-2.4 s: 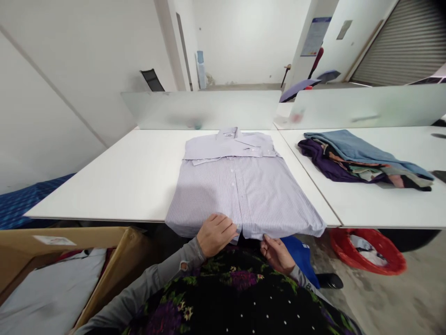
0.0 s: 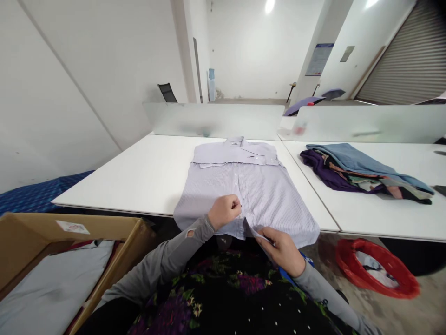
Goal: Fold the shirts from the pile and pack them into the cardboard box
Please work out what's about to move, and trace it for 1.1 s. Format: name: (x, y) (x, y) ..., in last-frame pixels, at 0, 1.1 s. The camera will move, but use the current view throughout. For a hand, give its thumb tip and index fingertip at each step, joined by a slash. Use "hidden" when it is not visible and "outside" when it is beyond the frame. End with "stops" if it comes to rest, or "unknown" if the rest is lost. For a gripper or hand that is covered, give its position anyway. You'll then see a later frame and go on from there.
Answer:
left hand: (238, 208)/(238, 212) (238, 208)/(241, 199)
right hand: (258, 236)/(258, 242) (250, 227)/(243, 224)

